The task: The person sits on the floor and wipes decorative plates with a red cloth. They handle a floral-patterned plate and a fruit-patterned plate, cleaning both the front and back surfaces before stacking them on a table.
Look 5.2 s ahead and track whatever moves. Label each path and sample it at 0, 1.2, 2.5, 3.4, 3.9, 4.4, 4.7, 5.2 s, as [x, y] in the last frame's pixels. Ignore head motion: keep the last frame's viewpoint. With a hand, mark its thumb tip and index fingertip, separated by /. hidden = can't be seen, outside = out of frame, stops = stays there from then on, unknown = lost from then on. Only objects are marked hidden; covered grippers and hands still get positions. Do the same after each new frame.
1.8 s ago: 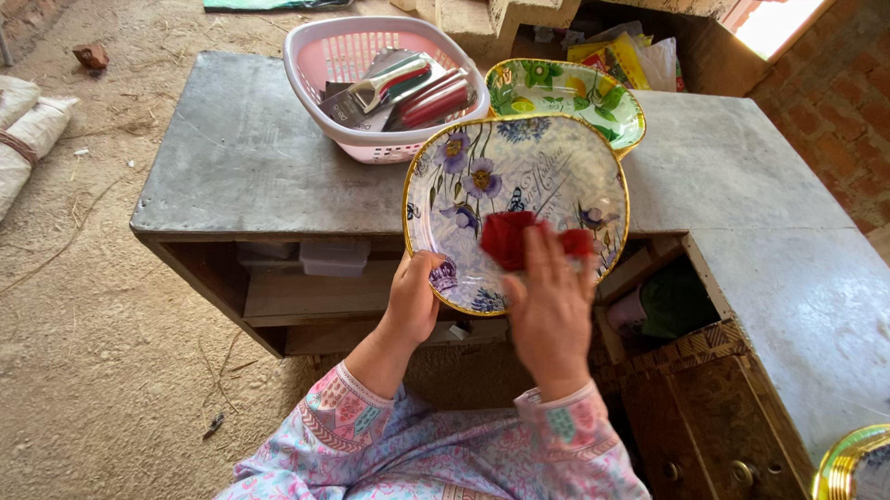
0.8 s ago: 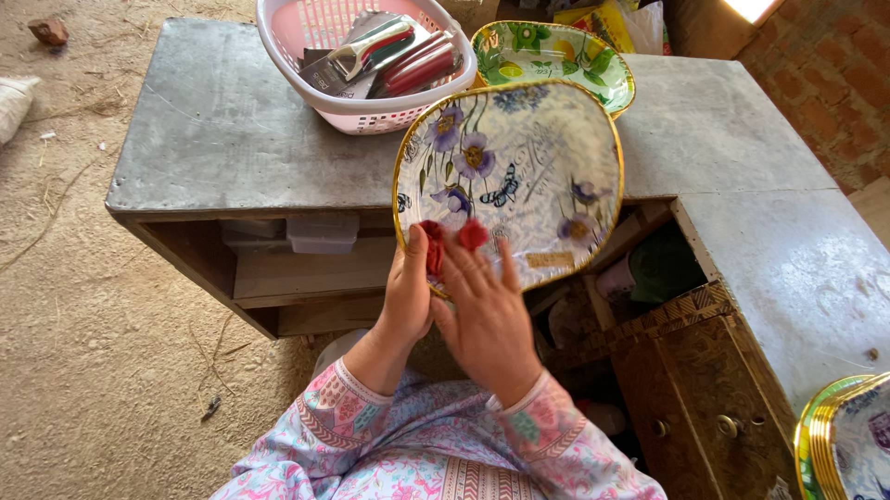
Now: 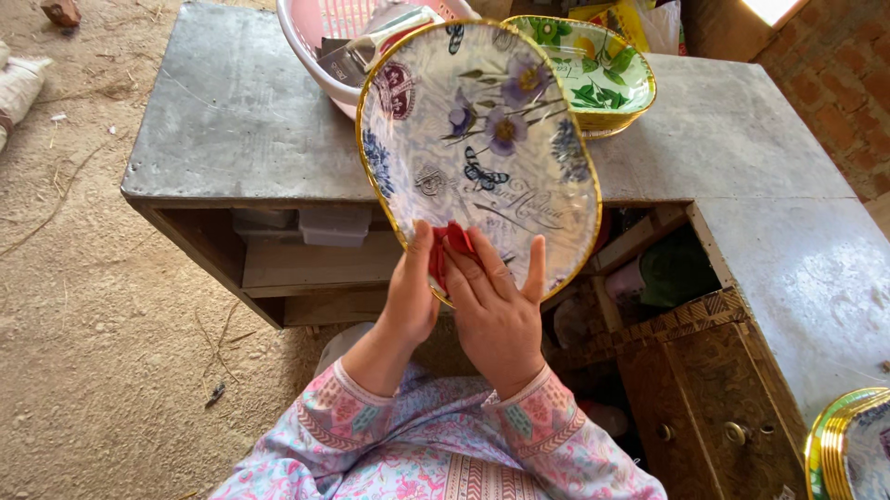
purple floral plate with gold rim: [480, 164] [499, 186] [506, 151] [529, 168] [533, 191] [518, 187] [524, 212] [490, 210]
red cloth: [451, 250] [558, 241] [469, 261] [468, 240] [543, 203] [471, 221] [521, 149] [531, 228]
left hand: [418, 226]/[458, 231] [373, 199]/[416, 182] [413, 236]/[444, 223] [435, 254]/[463, 223] [445, 272]/[461, 251] [435, 256]/[457, 234] [445, 286]/[458, 261] [430, 275]/[434, 242]
right hand: [458, 280]/[445, 254] [562, 260]/[551, 244] [469, 305]/[469, 260] [436, 303]/[438, 238] [501, 254]/[536, 191] [455, 264]/[447, 204] [496, 186]/[503, 133] [515, 260]/[530, 215]

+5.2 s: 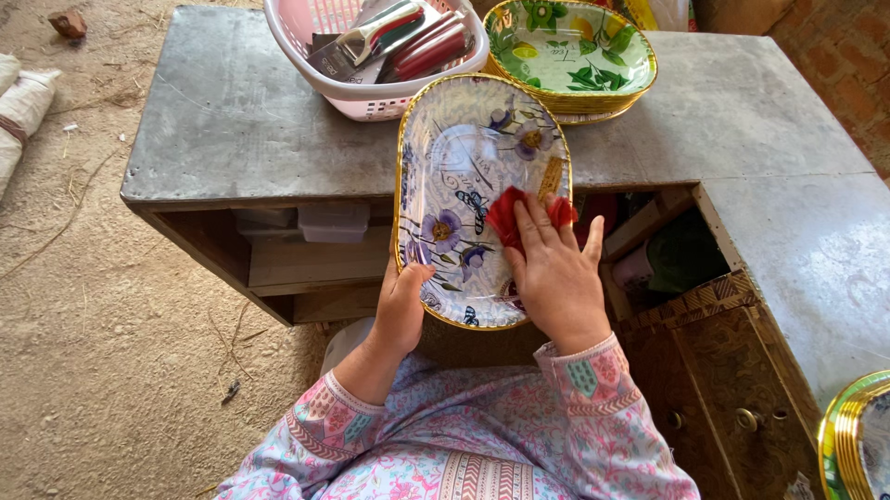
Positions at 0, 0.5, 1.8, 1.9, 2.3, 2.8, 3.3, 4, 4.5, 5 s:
purple floral plate with gold rim: [483, 200] [480, 201] [512, 207] [505, 206] [487, 205] [461, 182] [502, 158] [519, 198] [505, 205] [507, 212]
red cloth: [524, 217] [518, 242] [461, 272] [459, 273] [568, 248] [466, 266] [493, 264] [550, 269] [521, 278] [488, 284]
left hand: [425, 269]/[428, 235] [420, 263]/[429, 235] [413, 246]/[433, 242] [402, 243]/[425, 229] [380, 217]/[414, 200] [406, 238]/[435, 235] [435, 252]/[473, 232] [401, 224]/[440, 210] [398, 236]/[421, 221] [453, 264]/[476, 259]
right hand: [510, 250]/[523, 203] [505, 271]/[512, 231] [459, 307]/[450, 284] [462, 309]/[456, 289] [557, 269]/[554, 256] [471, 302]/[458, 273] [480, 292]/[475, 271] [536, 294]/[533, 279] [519, 308]/[513, 285] [484, 315]/[479, 301]

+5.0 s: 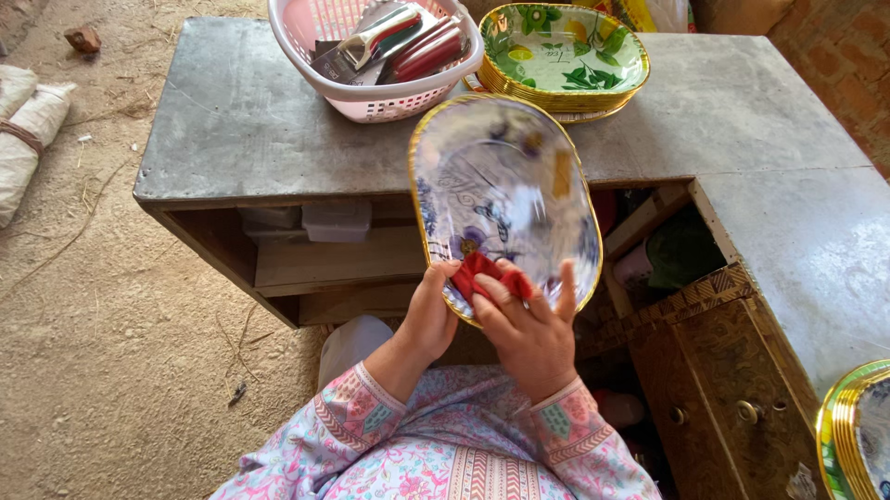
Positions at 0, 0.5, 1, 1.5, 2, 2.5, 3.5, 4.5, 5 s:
purple floral plate with gold rim: [505, 210] [486, 182] [523, 222] [514, 217] [481, 188] [543, 210] [551, 238] [468, 167] [506, 192]
red cloth: [487, 279] [544, 257] [503, 279] [497, 266] [525, 273] [485, 262] [534, 171] [535, 250] [485, 269]
left hand: [453, 261]/[475, 256] [407, 219]/[440, 208] [421, 244]/[449, 238] [461, 262]/[482, 254] [405, 225]/[435, 217] [449, 258]/[486, 237] [469, 273]/[471, 237] [397, 214]/[395, 178] [420, 243]/[432, 226]
right hand: [483, 308]/[478, 295] [537, 283]/[537, 266] [513, 303]/[507, 286] [492, 301]/[489, 276] [523, 303]/[520, 287] [463, 321]/[470, 264] [504, 207]/[513, 156] [514, 273]/[508, 250] [475, 292]/[461, 272]

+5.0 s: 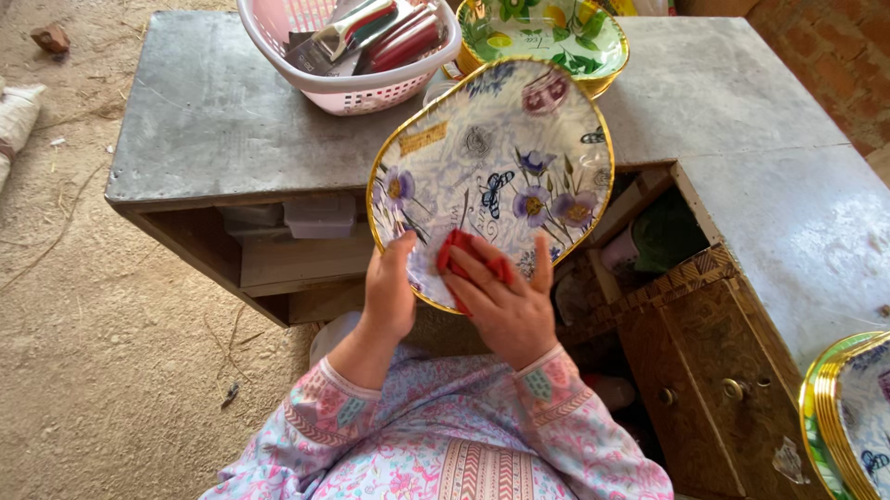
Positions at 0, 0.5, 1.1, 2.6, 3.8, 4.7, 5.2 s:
purple floral plate with gold rim: [491, 186] [483, 168] [428, 141] [485, 163] [458, 163] [503, 183] [523, 212]
red cloth: [471, 264] [516, 236] [526, 233] [523, 240] [495, 241] [525, 213] [479, 191]
left hand: [406, 240]/[418, 223] [423, 245]/[429, 217] [374, 223]/[393, 212] [435, 239]/[456, 228] [393, 240]/[413, 225] [420, 245]/[427, 215] [440, 261]/[444, 225]
right hand: [462, 287]/[447, 268] [497, 255]/[492, 247] [496, 257]/[489, 247] [501, 266]/[493, 255] [469, 292]/[479, 245] [494, 247]/[510, 199] [455, 237]/[463, 179]

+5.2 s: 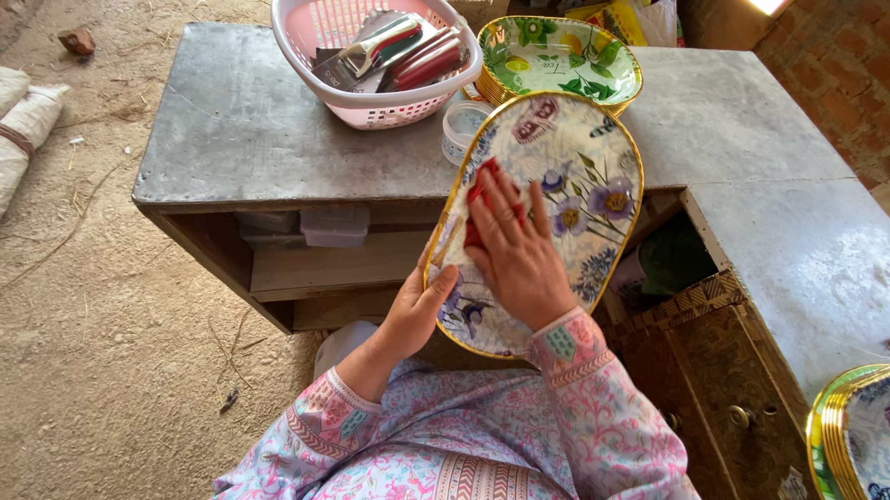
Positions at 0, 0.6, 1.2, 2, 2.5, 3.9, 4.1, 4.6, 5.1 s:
purple floral plate with gold rim: [533, 225] [547, 241] [518, 220] [550, 241] [518, 224] [486, 176] [464, 158] [510, 200] [506, 198]
red cloth: [491, 203] [542, 153] [604, 171] [558, 163] [564, 224] [436, 290] [487, 274] [461, 291] [490, 277]
left hand: [449, 271]/[453, 235] [462, 301]/[465, 249] [446, 288]/[446, 240] [461, 282]/[467, 247] [438, 270]/[448, 239] [360, 223]/[408, 207] [341, 215]/[387, 197] [400, 244]/[418, 229] [426, 262]/[446, 235]
right hand: [466, 247]/[476, 191] [511, 193]/[528, 140] [566, 194]/[604, 149] [516, 200]/[535, 147] [523, 253]/[555, 213] [432, 340]/[413, 295] [492, 306]/[470, 277] [462, 327]/[445, 299] [489, 303]/[475, 276]

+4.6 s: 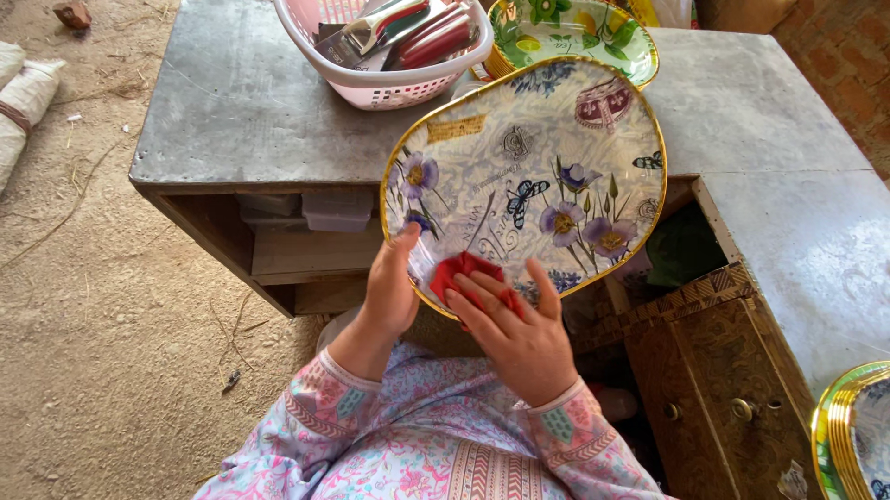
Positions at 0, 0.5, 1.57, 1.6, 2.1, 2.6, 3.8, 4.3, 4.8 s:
purple floral plate with gold rim: [523, 189] [519, 187] [468, 171] [468, 166] [520, 201] [511, 212] [489, 208] [460, 175] [508, 165]
red cloth: [470, 282] [501, 268] [463, 277] [473, 275] [472, 257] [553, 207] [553, 240] [462, 294] [514, 296]
left hand: [408, 232]/[426, 217] [435, 251]/[456, 224] [412, 248]/[439, 242] [410, 247]/[437, 240] [447, 260]/[468, 232] [451, 267]/[472, 247] [440, 278]/[451, 259] [404, 229]/[420, 215] [431, 260]/[457, 246]
right hand: [470, 319]/[455, 289] [499, 295]/[486, 267] [458, 323]/[453, 279] [463, 322]/[459, 277] [456, 297]/[448, 242] [523, 233]/[539, 177] [527, 261]/[548, 211] [448, 315]/[443, 280] [495, 299]/[495, 286]

